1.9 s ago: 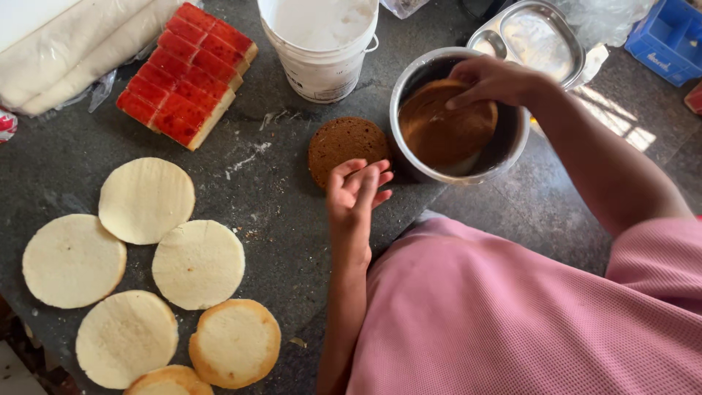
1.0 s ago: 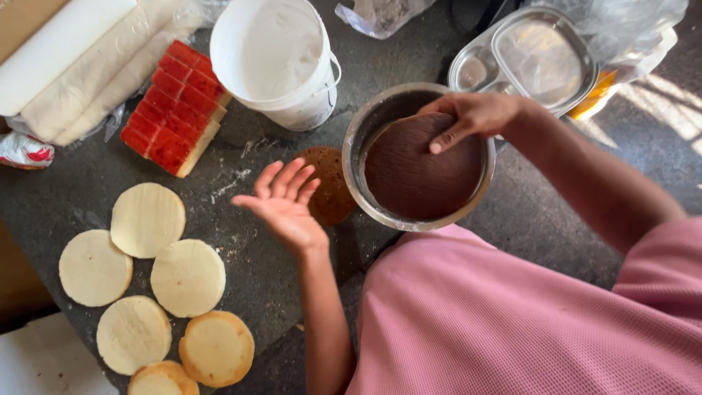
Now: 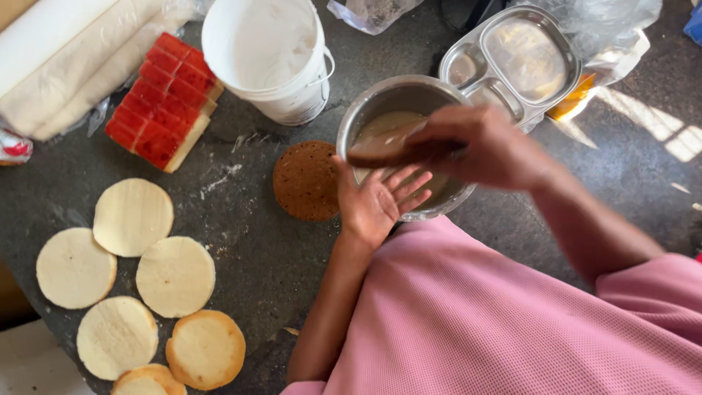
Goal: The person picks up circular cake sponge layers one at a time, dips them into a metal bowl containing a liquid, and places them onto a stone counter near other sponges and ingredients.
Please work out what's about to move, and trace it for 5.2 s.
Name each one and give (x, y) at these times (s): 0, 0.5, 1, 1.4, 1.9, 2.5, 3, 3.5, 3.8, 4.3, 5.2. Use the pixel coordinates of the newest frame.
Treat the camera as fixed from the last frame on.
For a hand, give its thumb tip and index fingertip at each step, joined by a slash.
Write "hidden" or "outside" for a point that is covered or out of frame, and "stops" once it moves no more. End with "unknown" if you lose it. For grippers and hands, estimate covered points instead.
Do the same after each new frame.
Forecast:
round chocolate sponge layer: (400, 154) (413, 140) (404, 141) (301, 185) (220, 200) stops
round chocolate sponge layer: (309, 180) (309, 180) (309, 180) (309, 180) (309, 180) (305, 177) (372, 140) (411, 140) (400, 159) (415, 115) (406, 147)
left hand: (334, 159)/(396, 150) (404, 141)/(411, 118) (429, 151)/(418, 132) (234, 209)/(265, 173) (212, 193)/(192, 200) (297, 172)/(272, 166) (349, 143)/(330, 128) (339, 158)/(318, 143) (321, 177)/(303, 165) (334, 162)/(369, 147) (311, 116)/(352, 115)
right hand: (418, 169)/(407, 147) (459, 106)/(434, 121) (448, 93)/(423, 111) (440, 95)/(432, 102) (457, 96)/(463, 92) (435, 109)/(438, 106) (415, 146)/(394, 119) (435, 138)/(413, 127) (388, 149)/(386, 135) (417, 140)/(420, 112) (436, 142)/(409, 114)

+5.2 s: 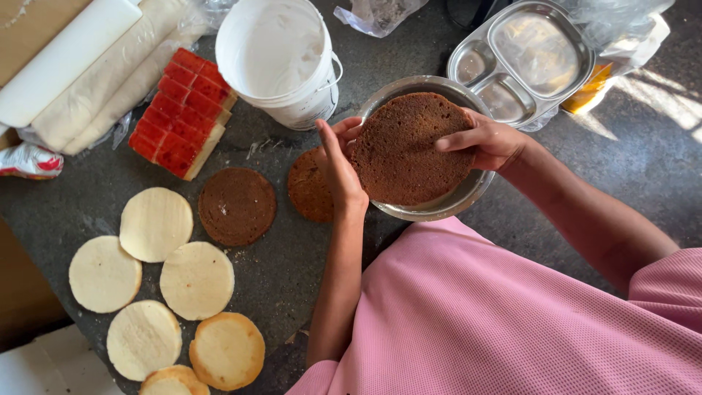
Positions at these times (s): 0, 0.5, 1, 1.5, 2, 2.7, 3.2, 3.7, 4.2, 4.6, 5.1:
round chocolate sponge layer: (412, 149) (415, 156) (417, 157) (390, 161) (416, 142) (423, 134) (430, 131) (330, 181) (247, 268) (254, 273) (288, 252)
left hand: (317, 123)/(357, 119) (279, 161)/(296, 153) (320, 169)/(331, 161) (351, 139)/(399, 122) (372, 120)/(417, 99) (391, 153)/(380, 81) (382, 151)/(360, 97) (282, 189)/(303, 155) (243, 246)/(223, 238) (240, 291)/(223, 293) (282, 275)/(268, 283)
right hand: (441, 144)/(414, 116) (418, 147)/(392, 133) (411, 150)/(399, 134) (407, 199)/(385, 149) (429, 96)/(419, 77) (431, 90)/(407, 87) (412, 99)/(398, 65) (359, 124)/(354, 104) (250, 218)/(236, 230) (258, 219)/(249, 234) (325, 143)/(323, 147)

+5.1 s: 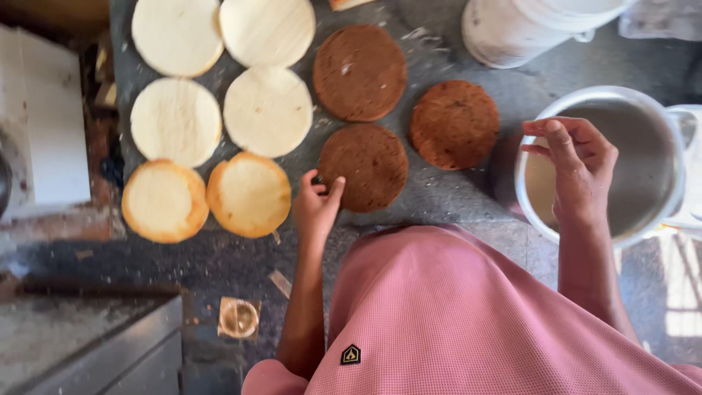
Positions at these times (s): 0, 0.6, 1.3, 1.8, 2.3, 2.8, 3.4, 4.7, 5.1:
round chocolate sponge layer: (363, 167) (357, 168) (370, 169) (370, 176) (336, 160) (331, 184) stops
round chocolate sponge layer: (454, 125) (454, 125) (454, 125) (454, 125) (454, 125) (454, 125) (454, 125) (525, 189) (528, 200)
left hand: (342, 181)/(317, 173) (355, 150)/(331, 131) (366, 156)/(358, 137) (368, 174)/(363, 150) (342, 183)/(348, 157) (338, 225)/(297, 189) (421, 145)/(387, 114) (524, 131)/(501, 88) (544, 205)/(526, 168)
right hand: (552, 123)/(538, 123) (607, 165)/(590, 164) (409, 156)/(409, 132) (387, 169)/(382, 150) (373, 180)/(364, 164) (399, 190)/(397, 153) (596, 132)/(666, 99) (566, 186)/(567, 156) (557, 195)/(554, 168)

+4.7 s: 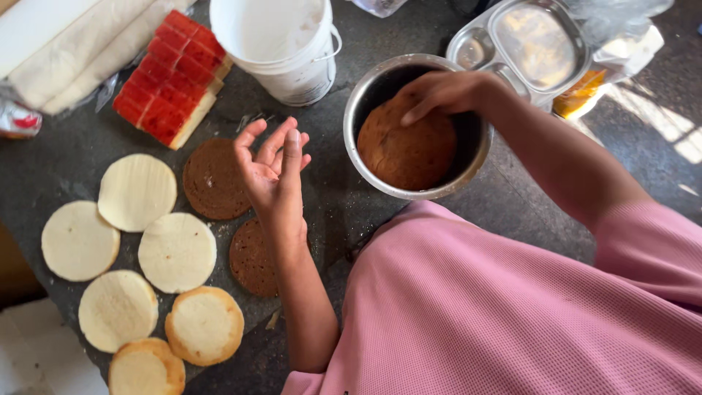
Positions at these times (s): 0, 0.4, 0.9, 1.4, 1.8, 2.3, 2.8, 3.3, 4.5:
round chocolate sponge layer: (407, 142) (415, 146) (420, 137) (411, 152) (413, 148) (416, 102) (425, 122) (431, 118) (364, 136)
left hand: (295, 135)/(265, 120) (368, 160)/(349, 144) (346, 122)/(403, 103) (303, 118)/(323, 118) (329, 136)/(340, 136) (375, 120)/(412, 121) (409, 97)/(444, 85) (468, 114)/(456, 83) (286, 143)/(334, 111)
right hand: (415, 121)/(405, 99) (416, 131)/(403, 115) (454, 126)/(456, 80) (418, 135)/(406, 120) (407, 137)/(401, 123) (425, 113)/(424, 93) (482, 87)/(452, 101) (483, 58)/(451, 79) (478, 62)/(466, 71)

